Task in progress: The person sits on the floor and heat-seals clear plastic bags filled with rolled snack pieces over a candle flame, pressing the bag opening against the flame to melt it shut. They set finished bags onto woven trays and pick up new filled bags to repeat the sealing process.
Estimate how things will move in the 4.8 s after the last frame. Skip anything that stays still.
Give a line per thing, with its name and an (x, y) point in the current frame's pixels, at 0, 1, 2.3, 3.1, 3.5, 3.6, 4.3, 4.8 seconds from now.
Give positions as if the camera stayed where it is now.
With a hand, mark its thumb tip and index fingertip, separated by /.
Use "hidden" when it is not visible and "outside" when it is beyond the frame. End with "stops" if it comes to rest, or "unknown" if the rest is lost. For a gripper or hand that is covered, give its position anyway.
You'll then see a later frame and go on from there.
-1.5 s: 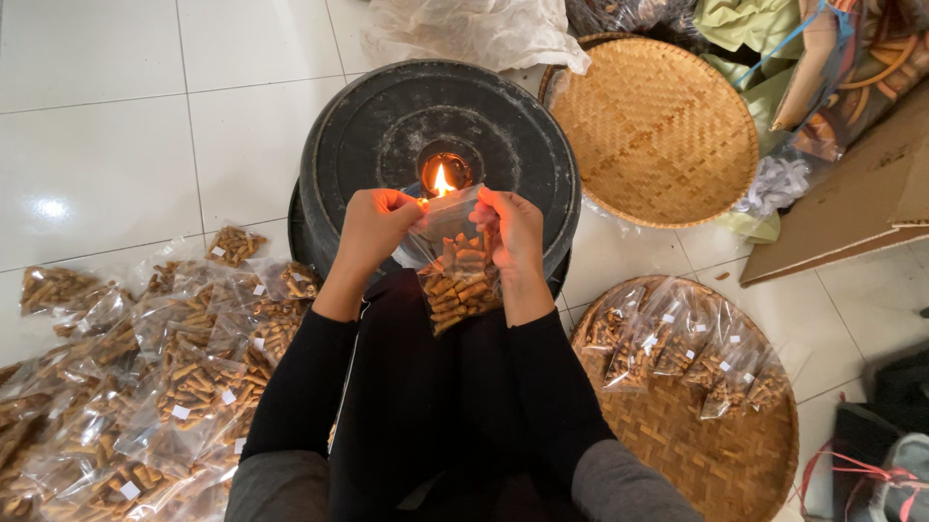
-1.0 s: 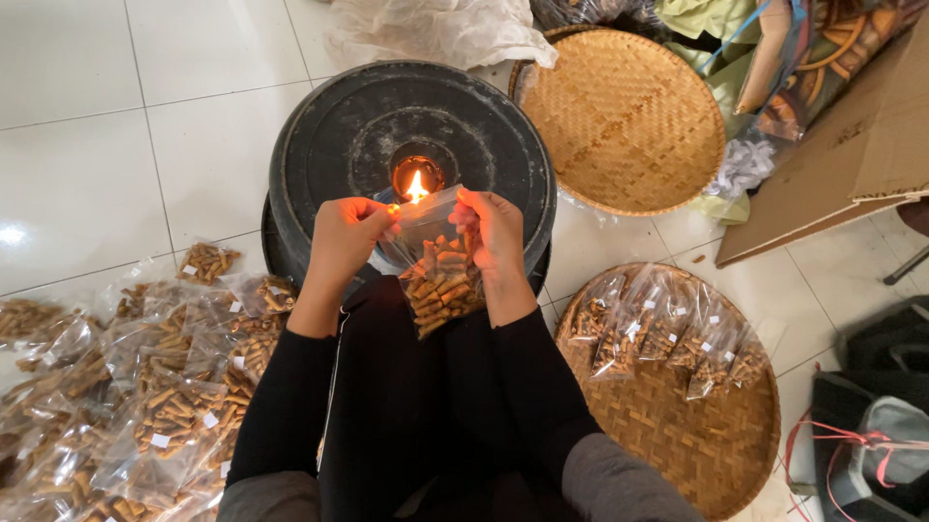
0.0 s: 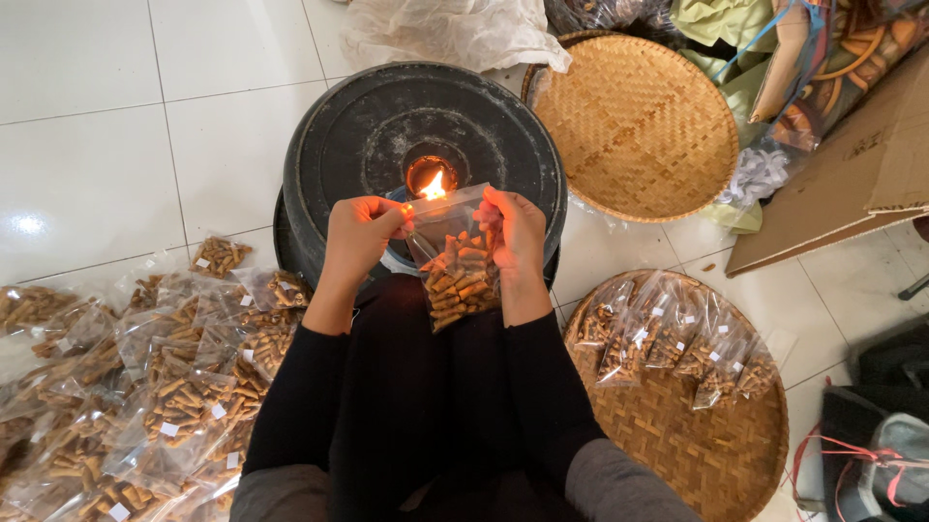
clear plastic bag of rolled snacks: (457, 264) (461, 258) (484, 253) (477, 253) (469, 251) (465, 253) (451, 261) (448, 263)
left hand: (403, 207)/(408, 214) (403, 207)/(411, 210) (437, 201)/(441, 210) (424, 205)/(429, 213) (409, 210)/(415, 214) (405, 212)/(412, 217) (387, 234)/(391, 236) (381, 242)/(388, 244)
right hand: (492, 189)/(492, 198) (503, 185)/(500, 193) (532, 187)/(533, 194) (522, 181)/(523, 191) (505, 178)/(505, 188) (501, 177)/(501, 187) (473, 180)/(473, 188) (466, 185)/(464, 191)

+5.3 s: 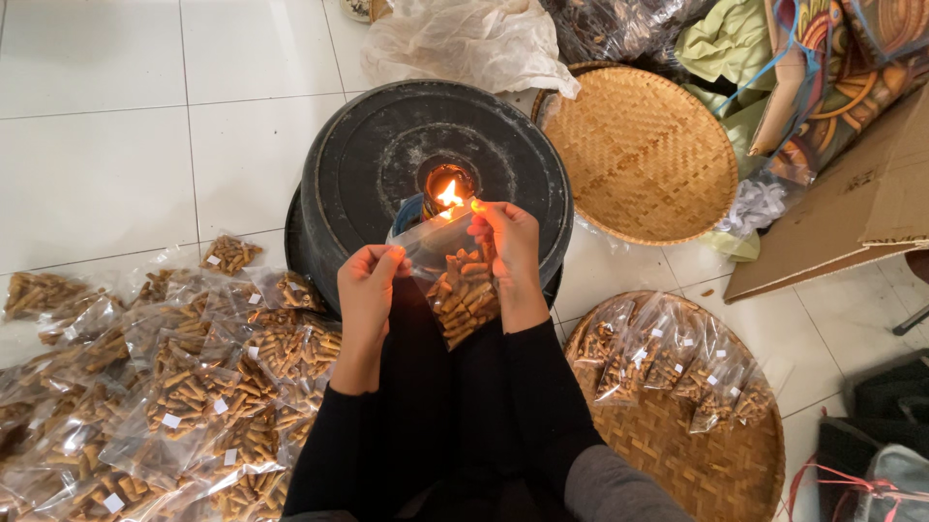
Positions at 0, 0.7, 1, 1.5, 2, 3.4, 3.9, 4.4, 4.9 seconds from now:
clear plastic bag of rolled snacks: (459, 281) (468, 273) (475, 270) (486, 269) (488, 343) (494, 381) (499, 381) (484, 322) (466, 296)
left hand: (395, 250)/(401, 253) (417, 227)/(422, 232) (428, 221)/(433, 226) (444, 218)/(447, 230) (444, 313)/(444, 314) (468, 375)/(453, 352) (453, 364)/(457, 341) (434, 282)/(435, 283) (413, 263)/(416, 272)
right hand: (479, 203)/(480, 209) (508, 202)/(509, 211) (520, 203)/(521, 212) (533, 206)/(534, 213) (548, 304)/(545, 305) (551, 348)/(537, 338) (574, 340)/(536, 332) (504, 248)/(496, 255) (481, 215)/(475, 222)

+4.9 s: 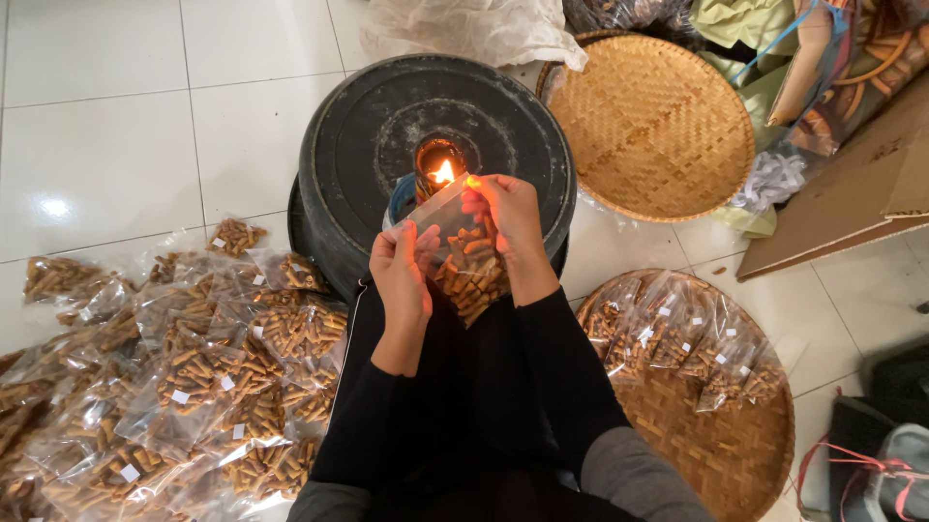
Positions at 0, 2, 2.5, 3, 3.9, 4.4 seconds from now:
clear plastic bag of rolled snacks: (460, 260) (451, 343) hidden hidden hidden hidden
clear plastic bag of rolled snacks: (631, 348) (631, 348) (631, 348) (640, 339) (449, 392) (486, 414)
left hand: (406, 225)/(409, 234) (386, 328)/(393, 319) unknown
right hand: (476, 177)/(470, 185) (580, 300)/(551, 292) (660, 305)/(676, 295) (665, 322)/(669, 321) (445, 460)/(441, 447) (507, 397)/(464, 355)

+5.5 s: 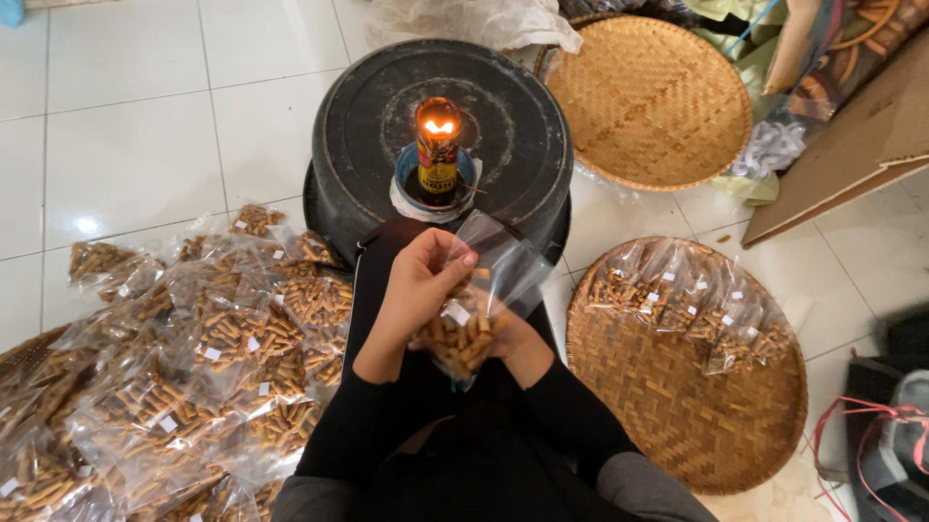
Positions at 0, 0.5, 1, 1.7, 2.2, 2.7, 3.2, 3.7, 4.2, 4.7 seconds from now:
clear plastic bag of rolled snacks: (475, 307) (465, 277) (459, 272) (448, 272) (446, 267) (440, 263) (436, 265) stops
left hand: (468, 258)/(465, 252) (439, 242)/(438, 227) (419, 226)/(418, 204) (415, 218)/(404, 221) (419, 208)/(424, 203) (425, 206)/(421, 211) (427, 204)/(423, 205) (407, 213)/(403, 220) (425, 221)/(418, 219) (424, 218)/(416, 225)
right hand: (458, 281)/(423, 288) (511, 233)/(502, 229) (509, 221)/(506, 215) (484, 216)/(487, 215) (473, 211)/(474, 213) (456, 204)/(452, 205) (437, 207)/(439, 211) (444, 210)/(445, 213) (433, 213)/(432, 216) (470, 203)/(471, 206)

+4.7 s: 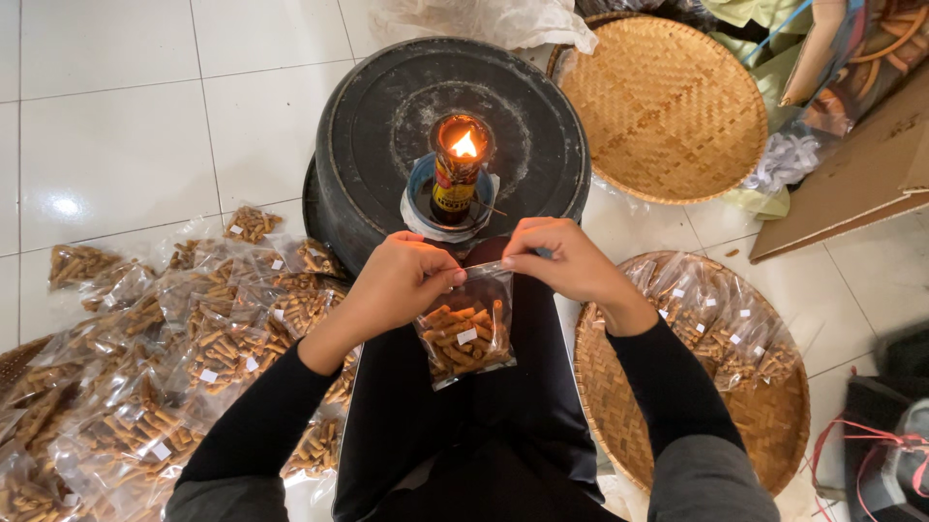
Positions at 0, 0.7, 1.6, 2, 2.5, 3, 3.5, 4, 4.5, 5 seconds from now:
clear plastic bag of rolled snacks: (466, 328) (469, 335) (465, 321) (458, 286) (466, 251) (471, 237) (475, 236) (475, 234) (478, 229) (474, 225)
left hand: (460, 275)/(450, 281) (438, 288)/(430, 292) (465, 270)/(465, 275) (452, 220)/(453, 227) (446, 183)/(452, 197) (442, 175)/(454, 184) (444, 173)/(455, 183) (443, 172)/(453, 182) (438, 170)/(447, 180) (428, 169)/(438, 177)
right hand: (510, 259)/(510, 261) (506, 273)/(491, 279) (516, 238)/(518, 244) (489, 211)/(476, 210) (482, 174)/(477, 179) (480, 159)/(479, 167) (482, 157)/(482, 164) (486, 154)/(484, 161) (494, 150)/(489, 156) (491, 147)/(491, 154)

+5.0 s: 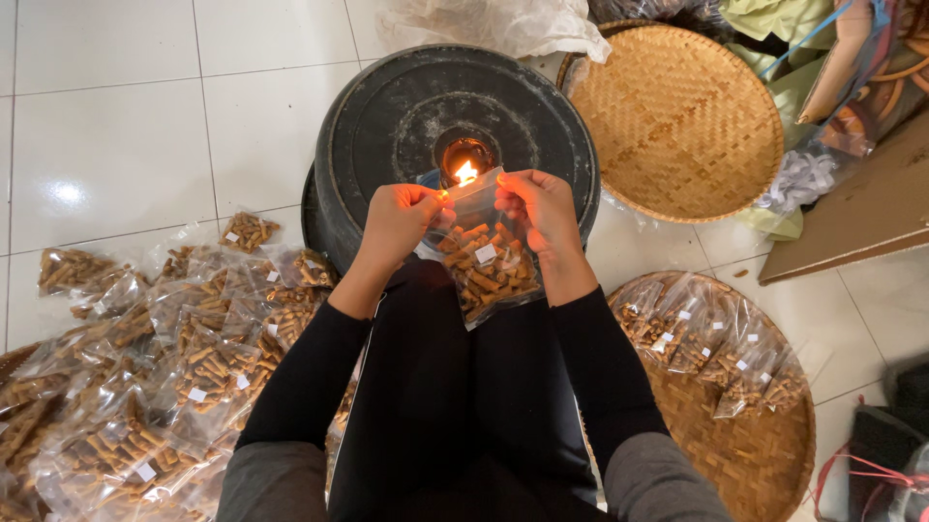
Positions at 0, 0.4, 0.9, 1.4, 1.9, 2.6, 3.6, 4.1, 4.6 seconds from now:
clear plastic bag of rolled snacks: (486, 255) (490, 251) (493, 252) (500, 251) (509, 251) (522, 246) (529, 248) (527, 252) (518, 249)
left hand: (440, 197)/(450, 205) (440, 195)/(450, 197) (443, 195)/(447, 201) (445, 196)/(451, 202) (451, 199)/(460, 204) (467, 194)/(473, 202) (477, 193)/(479, 207) (474, 200)/(476, 211) (462, 196)/(466, 200)
right hand: (507, 175)/(506, 182) (515, 172)/(513, 178) (523, 176)/(523, 181) (533, 177)/(531, 183) (543, 180)/(542, 185) (560, 177)/(559, 181) (572, 180)/(570, 183) (567, 184)/(566, 186) (557, 180)/(556, 182)

